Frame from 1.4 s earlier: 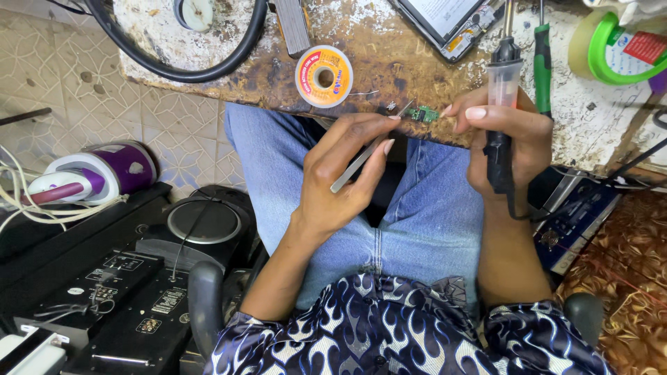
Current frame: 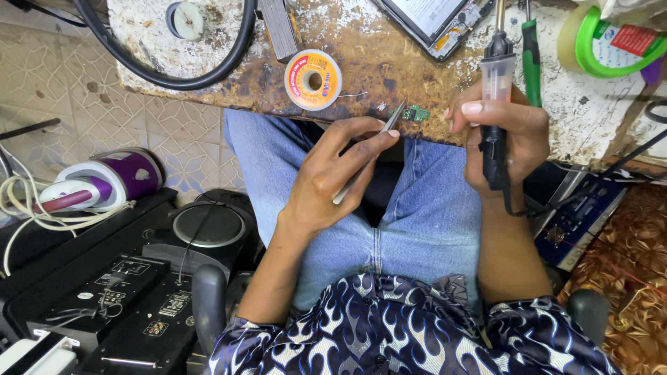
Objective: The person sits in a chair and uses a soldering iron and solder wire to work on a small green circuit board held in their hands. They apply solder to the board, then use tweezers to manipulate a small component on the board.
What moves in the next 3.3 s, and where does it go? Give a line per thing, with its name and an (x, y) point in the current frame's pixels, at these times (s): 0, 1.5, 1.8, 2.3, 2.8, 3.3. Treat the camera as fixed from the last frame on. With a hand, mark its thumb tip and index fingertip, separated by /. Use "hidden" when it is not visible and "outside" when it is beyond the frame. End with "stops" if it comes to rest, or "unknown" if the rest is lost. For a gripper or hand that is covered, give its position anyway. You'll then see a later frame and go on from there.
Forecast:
soldering iron with clear and black handle: (496, 90) (496, 89) (496, 89) (498, 90) (504, 92) (594, 152)
metal tweezers: (370, 152) (369, 144) (369, 144) (368, 144) (370, 150) (394, 171)
left hand: (370, 153)/(392, 134) (374, 144)/(392, 123) (373, 144)/(393, 123) (376, 145)/(390, 124) (377, 149)/(391, 128) (399, 174)/(411, 153)
right hand: (476, 118)/(474, 113) (473, 113)/(473, 112) (474, 112)/(473, 112) (475, 112)/(473, 112) (478, 115)/(479, 112) (624, 226)/(629, 159)

